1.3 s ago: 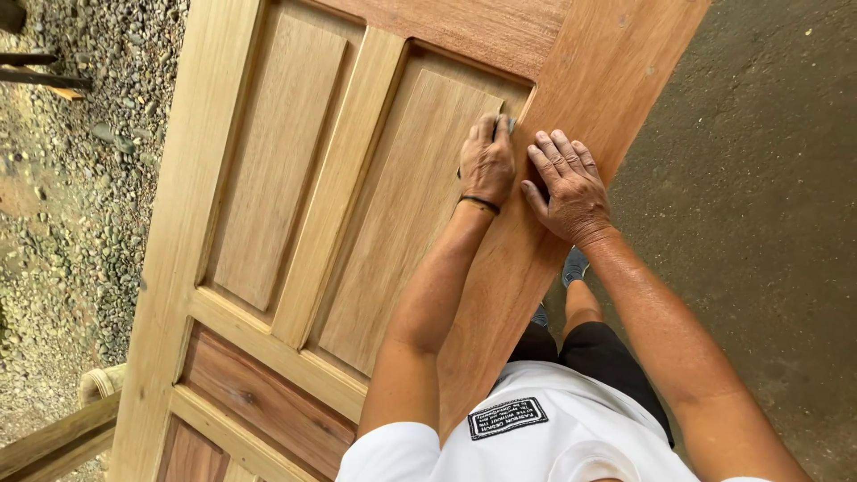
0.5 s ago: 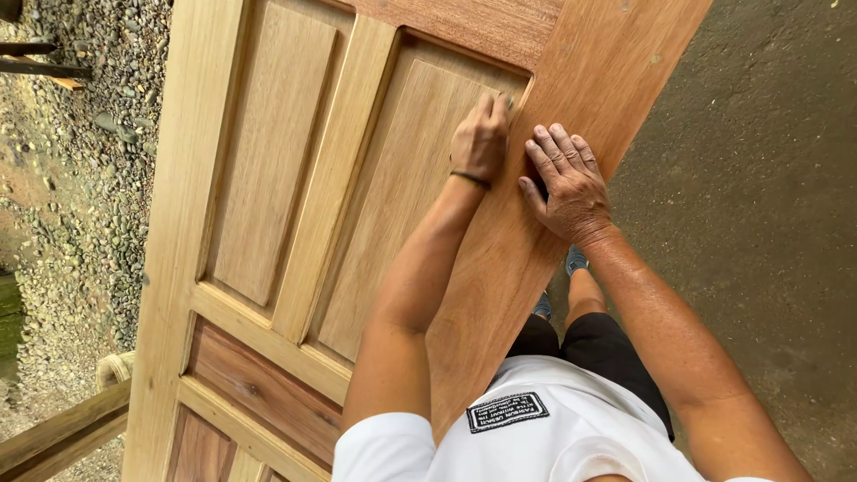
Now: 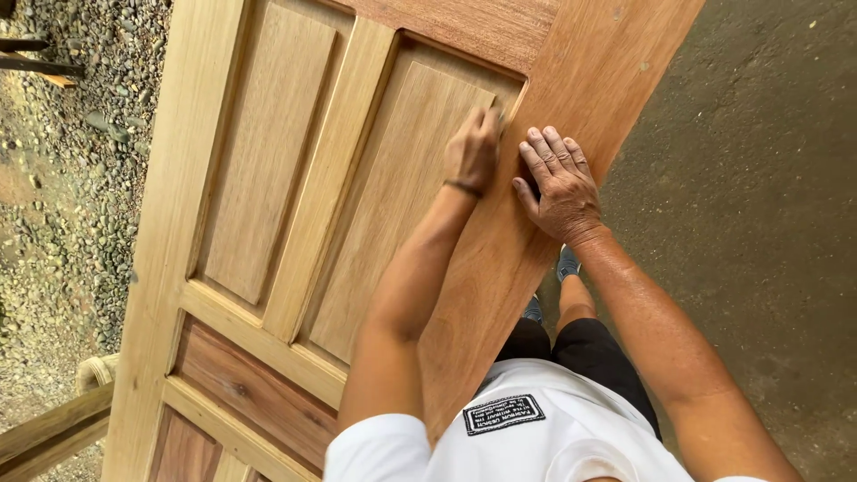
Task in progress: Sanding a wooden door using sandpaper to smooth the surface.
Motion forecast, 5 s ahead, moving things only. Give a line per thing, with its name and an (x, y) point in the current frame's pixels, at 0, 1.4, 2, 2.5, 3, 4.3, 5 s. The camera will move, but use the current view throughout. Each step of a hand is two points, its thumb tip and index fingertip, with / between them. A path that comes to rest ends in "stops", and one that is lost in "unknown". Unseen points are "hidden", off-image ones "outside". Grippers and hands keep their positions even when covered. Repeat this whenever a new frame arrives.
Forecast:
gray-blue sandpaper: (495, 120) (485, 137) (366, 237) (373, 92) (375, 131) (419, 126) (395, 217)
left hand: (501, 124)/(497, 121) (497, 136)/(483, 131) (379, 231)/(370, 236) (387, 65)/(391, 55) (384, 126)/(377, 129) (452, 128)/(433, 94) (421, 216)/(399, 193)
right hand: (517, 178)/(525, 143) (518, 182)/(522, 144) (518, 182)/(520, 146) (515, 178)/(520, 143) (517, 176)/(519, 140) (519, 180)/(522, 147) (511, 188)/(511, 158)

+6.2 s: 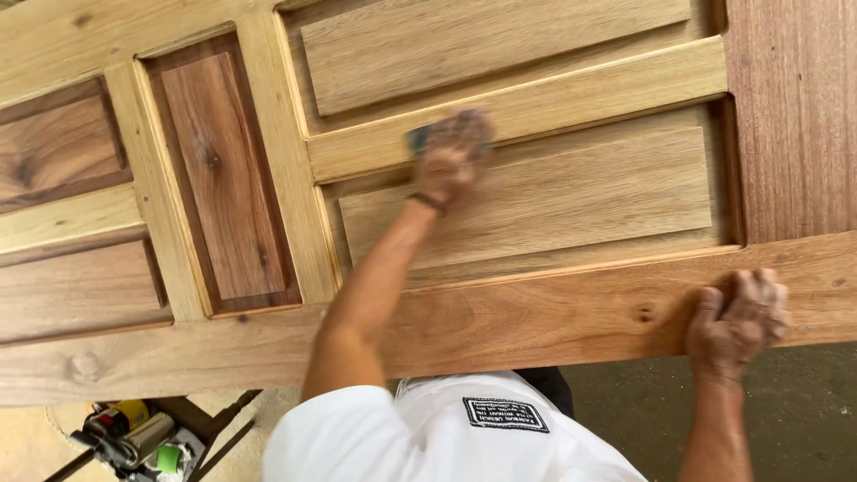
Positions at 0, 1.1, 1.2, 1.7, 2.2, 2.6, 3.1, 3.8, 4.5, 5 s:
gray-blue sandpaper: (449, 137) (401, 142) (423, 138) (321, 192) (328, 188) (610, 107) (434, 149) (552, 97) (592, 76) (340, 171)
left hand: (467, 149)/(488, 119) (438, 135)/(422, 106) (457, 135)/(444, 103) (350, 187)/(346, 163) (365, 192)/(358, 163) (633, 129)/(659, 98) (475, 155)/(483, 126) (578, 122)/(600, 92) (623, 100)/(633, 64) (377, 157)/(358, 131)
right hand: (709, 289)/(737, 274) (728, 289)/(767, 272) (727, 289)/(765, 272) (749, 280)/(767, 291) unknown

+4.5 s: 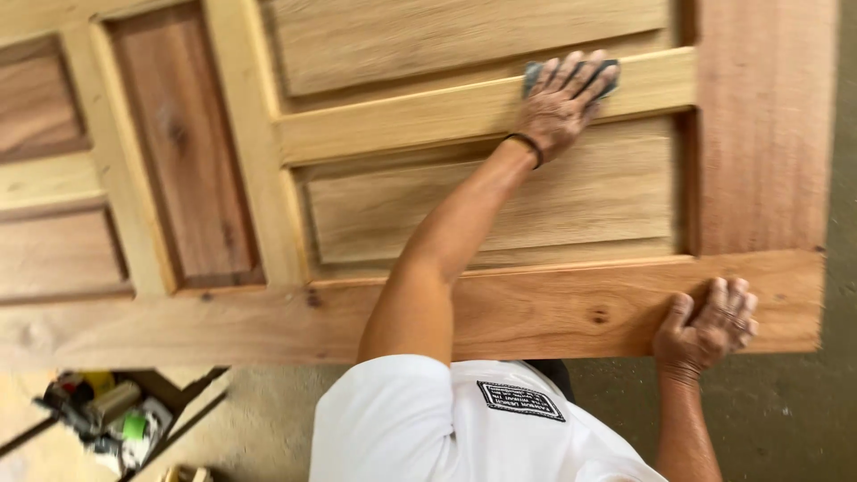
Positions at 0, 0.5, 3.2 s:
gray-blue sandpaper: (570, 79) (310, 154) (291, 265)
left hand: (598, 106)/(610, 71) (350, 142)/(331, 114) (316, 274)/(314, 248)

